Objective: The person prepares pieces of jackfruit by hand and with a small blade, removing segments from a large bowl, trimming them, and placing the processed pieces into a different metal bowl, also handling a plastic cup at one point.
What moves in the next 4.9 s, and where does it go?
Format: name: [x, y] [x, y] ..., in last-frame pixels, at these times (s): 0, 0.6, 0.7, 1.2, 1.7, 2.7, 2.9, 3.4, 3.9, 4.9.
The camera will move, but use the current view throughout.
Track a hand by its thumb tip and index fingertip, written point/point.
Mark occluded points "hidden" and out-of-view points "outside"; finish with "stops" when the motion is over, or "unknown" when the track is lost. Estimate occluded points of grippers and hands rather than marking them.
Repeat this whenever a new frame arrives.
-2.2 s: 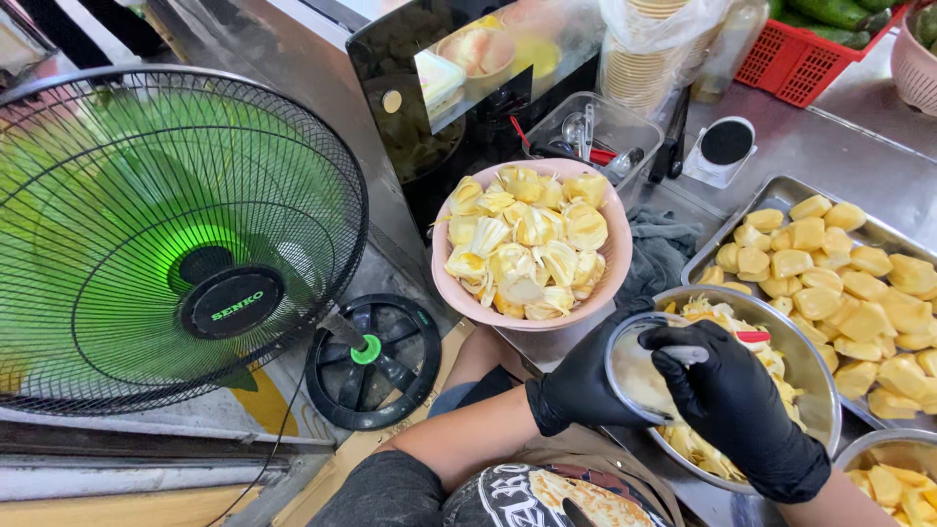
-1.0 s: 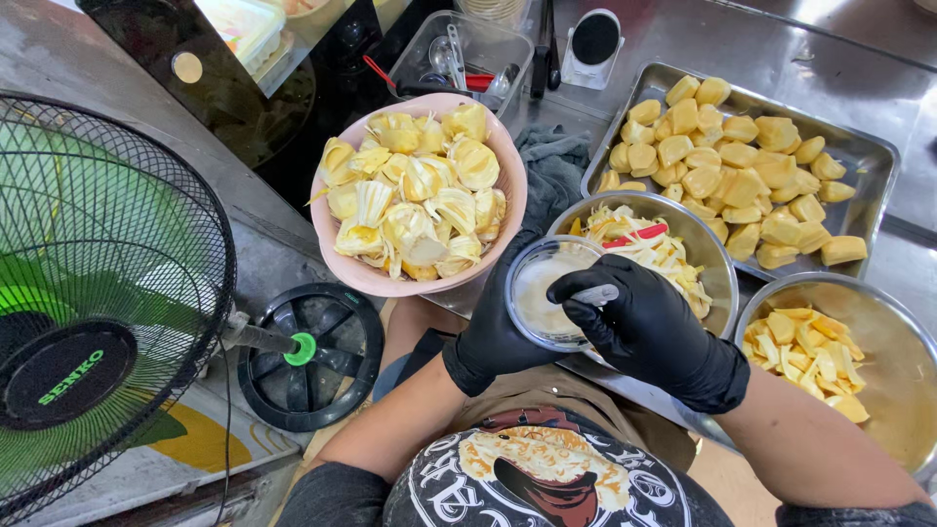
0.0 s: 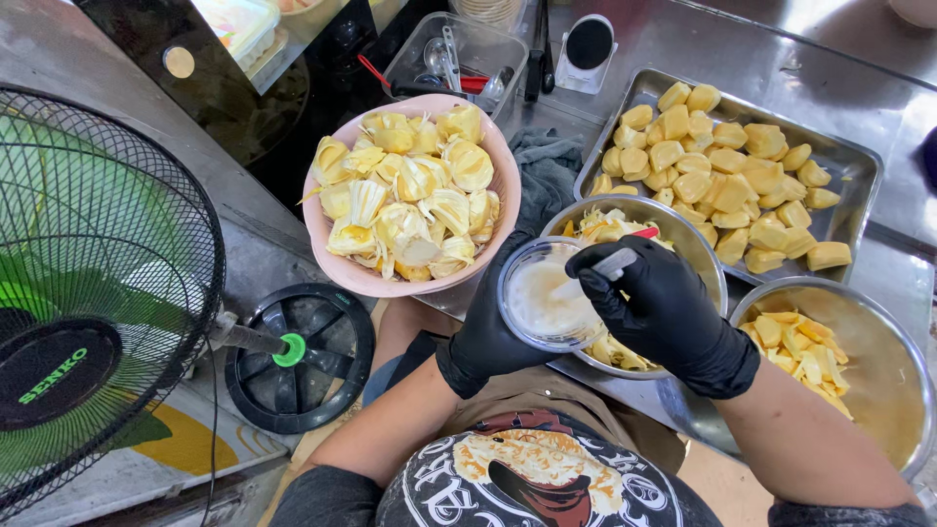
clear plastic cup: [550, 294] [563, 299] [557, 297] [549, 299] [547, 299] [616, 412] [622, 414] [586, 338] [577, 38] [699, 36]
thick plastic straw: [600, 271] [600, 233] [587, 265] [612, 306] [595, 303] [566, 457] [567, 454] [621, 445] [667, 145] hidden
clear plastic spoon: hidden hidden hidden hidden hidden [604, 437] [609, 436] [615, 399] hidden hidden
left hand: [578, 346]/[557, 250] [581, 345]/[554, 246] [579, 342]/[561, 247] [570, 341]/[561, 254] [563, 340]/[538, 239] [579, 487]/[570, 332] [583, 491]/[570, 326] [579, 448]/[569, 282] [609, 193]/[525, 25] [394, 236]/[305, 182]
right hand: [584, 279]/[581, 272] [591, 229]/[592, 219] [568, 280]/[579, 273] [587, 331]/[589, 323] [569, 313]/[568, 304] [637, 521]/[630, 486] [640, 525]/[631, 493] [660, 409]/[652, 323] [666, 120]/[632, 121] outside/[716, 14]

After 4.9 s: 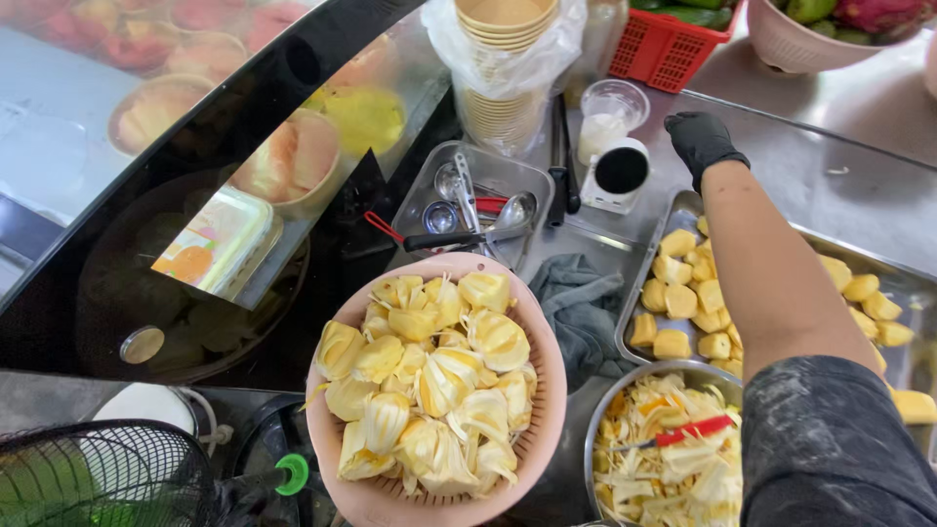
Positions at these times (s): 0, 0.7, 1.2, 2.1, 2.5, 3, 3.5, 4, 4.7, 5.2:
small red-handled knife: [679, 435] [595, 403] [686, 449] outside outside outside outside outside outside outside
pale yellow jackfruit pod: hidden hidden hidden hidden hidden [428, 322] [480, 372] [614, 446] [693, 424] [633, 471]
fibrous jackfruit pod: hidden hidden hidden hidden hidden hidden hidden [595, 507] [444, 392] [340, 405]
left hand: [381, 491]/[271, 467] outside outside [448, 374]/[455, 329] [453, 348]/[452, 321] [429, 348]/[426, 301] [464, 375]/[474, 329] [596, 479]/[593, 420] [450, 365]/[430, 334] outside/[655, 471]
right hand: [668, 114]/[666, 124] [607, 351]/[587, 333] [697, 385]/[690, 376] outside [711, 508]/[660, 504] outside/[664, 488] [643, 516]/[627, 470] [600, 459]/[601, 421] [752, 434]/[726, 389] [631, 439]/[595, 448]

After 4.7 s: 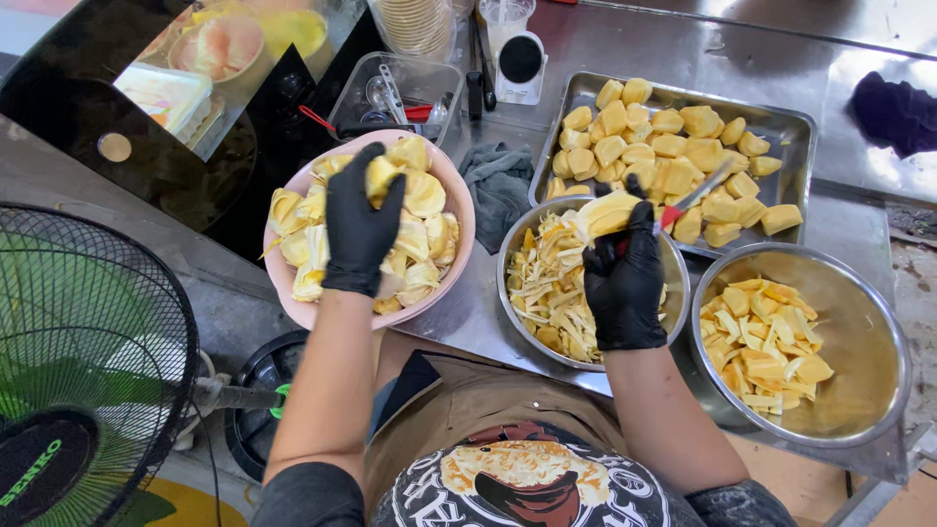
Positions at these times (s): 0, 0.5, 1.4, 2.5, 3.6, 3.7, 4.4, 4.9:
small red-handled knife: [682, 205] [563, 284] [590, 306] [579, 295] [595, 276] [595, 272] [547, 262] [540, 249]
pale yellow jackfruit pod: [606, 215] [558, 271] [557, 285] [554, 295] [529, 249] stops
fibrous jackfruit pod: [381, 176] [289, 185] stops
left hand: [398, 182]/[379, 152] [553, 299]/[565, 243] [563, 312]/[572, 271] [557, 324]/[582, 280] [512, 252]/[539, 238] [511, 246]/[537, 236] [533, 264]/[536, 242] [526, 261]/[530, 237]
right hand: [650, 209]/[636, 183] [567, 263]/[534, 270] [591, 319]/[581, 271] [578, 308]/[572, 283] [603, 290]/[611, 238] [604, 284]/[616, 235] [552, 277]/[550, 235] [553, 272]/[550, 237]

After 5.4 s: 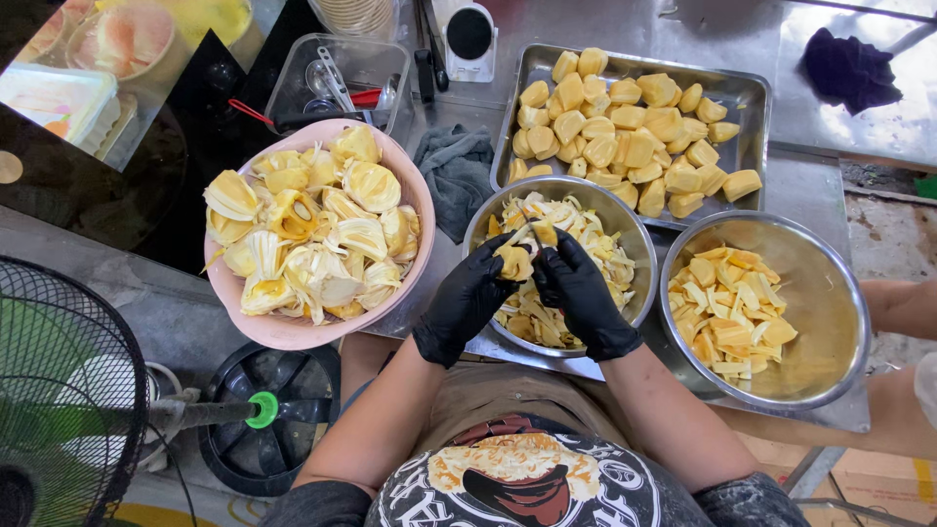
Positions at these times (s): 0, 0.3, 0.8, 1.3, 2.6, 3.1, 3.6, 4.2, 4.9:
small red-handled knife: [536, 249] [572, 245] [548, 277] [532, 290] [553, 279] [618, 256] [573, 291] [591, 275] [544, 295]
pale yellow jackfruit pod: [514, 262] [510, 273] [508, 278] [506, 286] [512, 270] [532, 290] [529, 267] [514, 262] [514, 256]
left hand: [495, 255]/[511, 231] [494, 265]/[522, 246] [506, 259]/[519, 244] [478, 246]/[529, 246] [498, 259]/[520, 243] [519, 273]/[548, 263] [512, 264]/[524, 243] [497, 254]/[520, 233] [494, 254]/[513, 245]
right hand: [547, 257]/[538, 237] [583, 243]/[575, 242] [536, 296]/[537, 251] [525, 300]/[518, 280] [531, 288]/[528, 258] [589, 243]/[585, 230] [536, 308]/[550, 251] [571, 287]/[566, 261] [548, 311]/[543, 265]

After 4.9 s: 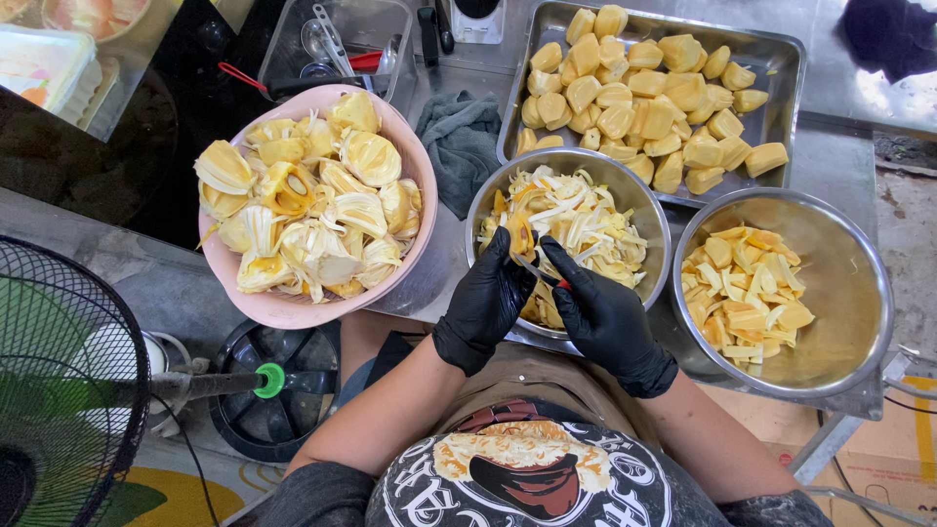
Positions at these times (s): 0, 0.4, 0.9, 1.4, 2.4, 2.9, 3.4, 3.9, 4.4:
small red-handled knife: [550, 278] [571, 260] [563, 262] [566, 257] [580, 253] [599, 239] [550, 268] [550, 261] [576, 266]
pale yellow jackfruit pod: [520, 237] [537, 251] [538, 260] [535, 259] [528, 261] [531, 259] [506, 233] [513, 242] [516, 268]
left hand: [498, 235]/[519, 225] [522, 250]/[543, 235] [536, 281]/[535, 224] [528, 269]/[535, 248] [522, 267]/[528, 270] [519, 267]/[529, 259] [503, 239]/[516, 233] [509, 249]/[524, 240] [519, 270]/[534, 272]
right hand: [554, 295]/[549, 247] [548, 281]/[558, 222] [546, 278]/[549, 236] [553, 267]/[542, 244] [540, 263]/[543, 241] [559, 244]/[558, 227] [556, 280]/[551, 236] [550, 273]/[550, 226] [584, 270]/[565, 215]

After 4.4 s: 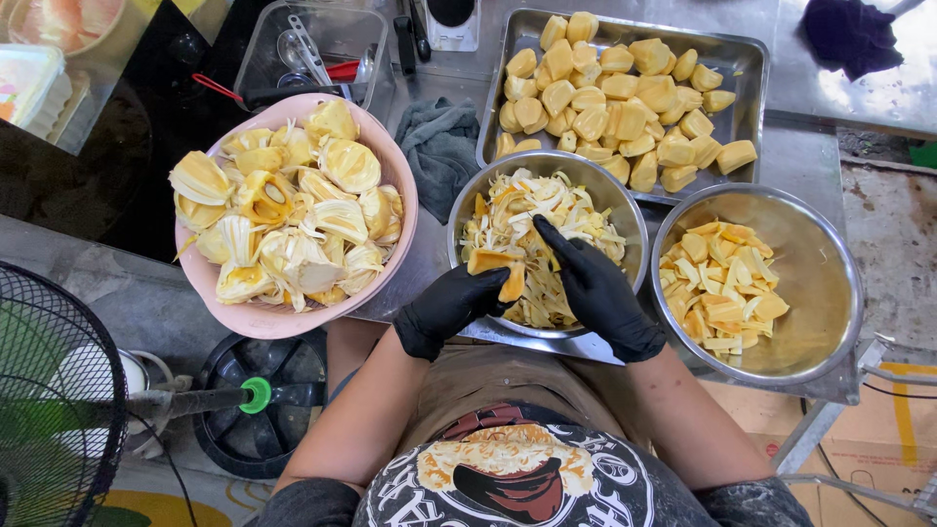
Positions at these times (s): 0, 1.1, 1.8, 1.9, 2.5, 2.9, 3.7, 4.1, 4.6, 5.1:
small red-handled knife: [556, 266] [573, 296] [577, 283] [578, 281] [581, 271] [777, 267] [705, 286] [559, 284] [597, 269] [582, 282]
pale yellow jackfruit pod: [498, 271] [507, 262] [521, 302] [520, 307] [547, 287] hidden hidden hidden hidden hidden
jackfruit pod with exposed seed: [265, 198] [265, 198] [265, 198] [265, 198] [265, 198] [265, 198] [236, 148] [520, 271] [521, 274] [535, 278]
left hand: [501, 272]/[515, 274] [503, 273]/[513, 285] [518, 307]/[512, 331] [515, 315]/[513, 338] [513, 287]/[507, 270] [444, 294]/[443, 265] [239, 162]/[209, 119] [501, 292]/[517, 248] [491, 277]/[493, 247] [519, 303]/[512, 258]
right hand: [564, 270]/[543, 216] [579, 308]/[568, 266] [528, 287]/[514, 246] [550, 282]/[522, 231] [556, 295]/[557, 261] [750, 267]/[757, 257] [688, 289]/[690, 271] [541, 302]/[547, 238] [571, 279]/[544, 252] [553, 295]/[560, 253]

